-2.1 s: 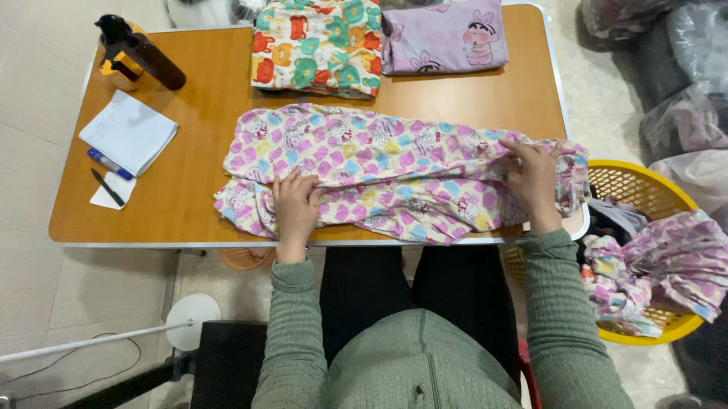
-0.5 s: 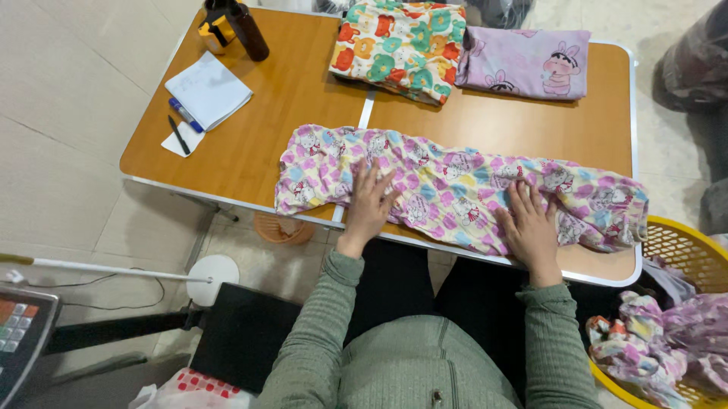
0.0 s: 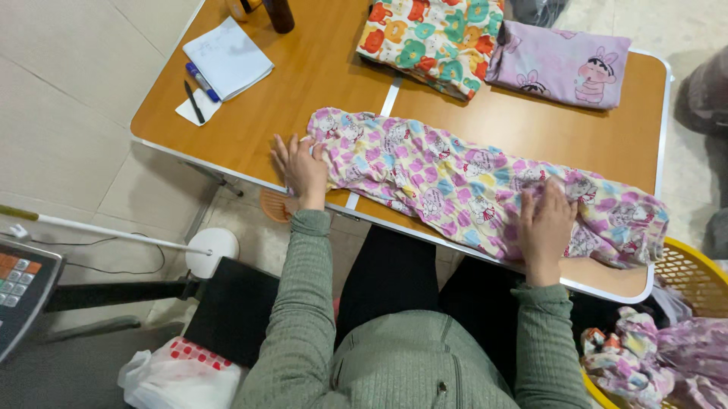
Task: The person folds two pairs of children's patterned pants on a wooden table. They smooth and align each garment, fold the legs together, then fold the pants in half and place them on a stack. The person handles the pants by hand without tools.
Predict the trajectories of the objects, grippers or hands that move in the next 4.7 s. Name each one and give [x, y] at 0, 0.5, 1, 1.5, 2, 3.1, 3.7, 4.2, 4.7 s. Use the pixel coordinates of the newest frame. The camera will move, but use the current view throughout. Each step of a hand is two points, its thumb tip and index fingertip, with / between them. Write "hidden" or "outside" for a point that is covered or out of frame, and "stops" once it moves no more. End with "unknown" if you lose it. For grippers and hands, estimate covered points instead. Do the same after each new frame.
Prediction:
pink, yellow and blue patterned children's pants: [478, 191] [461, 181] [458, 177] [460, 179] [438, 171] [432, 170] [433, 171] [429, 170] [419, 171]
left hand: [321, 145]/[312, 141] [306, 87]/[302, 81] [347, 157]/[321, 128] [399, 156]/[378, 122] [364, 145]/[350, 117] [468, 194]/[457, 161] [575, 223]/[583, 182] [556, 220]/[564, 183] [491, 213]/[482, 176]
right hand: [522, 194]/[549, 176] [512, 181]/[539, 162] [518, 178]/[546, 155] [472, 193]/[495, 163] [491, 197]/[509, 170] [577, 214]/[640, 219] [609, 221]/[647, 231] [590, 220]/[640, 229] [582, 231]/[616, 227]

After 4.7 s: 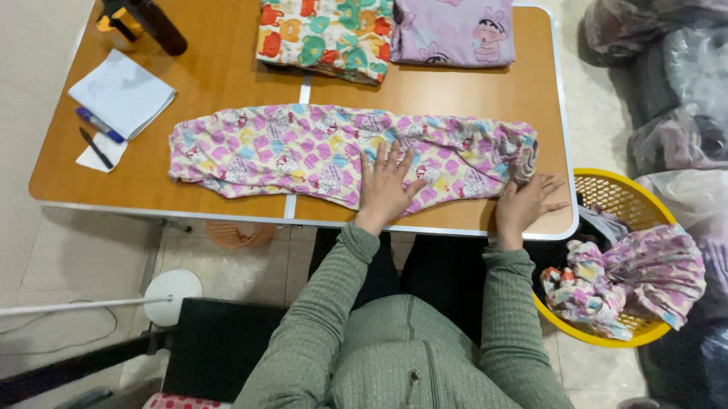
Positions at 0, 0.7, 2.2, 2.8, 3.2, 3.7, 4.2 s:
pink, yellow and blue patterned children's pants: [353, 157] [397, 155] [386, 169] [401, 157] [410, 158] [397, 160] [394, 161]
left hand: [425, 182]/[410, 148] [432, 191]/[429, 160] [225, 164]/[207, 151] [262, 152]/[245, 145] [237, 129]/[241, 123] [179, 134]/[183, 129] [217, 146]/[213, 143]
right hand: [512, 180]/[539, 170] [564, 156]/[604, 135] [251, 159]/[261, 177] [307, 135]/[289, 132] [306, 144]/[289, 141] [235, 203]/[235, 180] [301, 127]/[298, 110]

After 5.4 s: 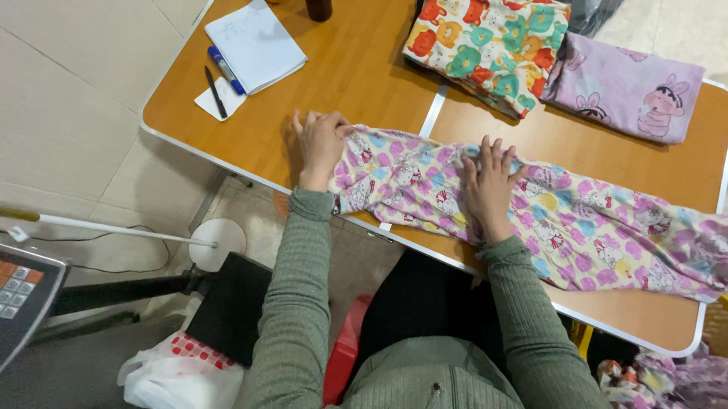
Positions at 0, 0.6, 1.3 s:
pink, yellow and blue patterned children's pants: [532, 218] [520, 209] [534, 217]
left hand: [353, 128]/[348, 130] [354, 132]/[346, 127] [333, 130]/[328, 130]
right hand: [465, 161]/[483, 136] [687, 215]/outside outside

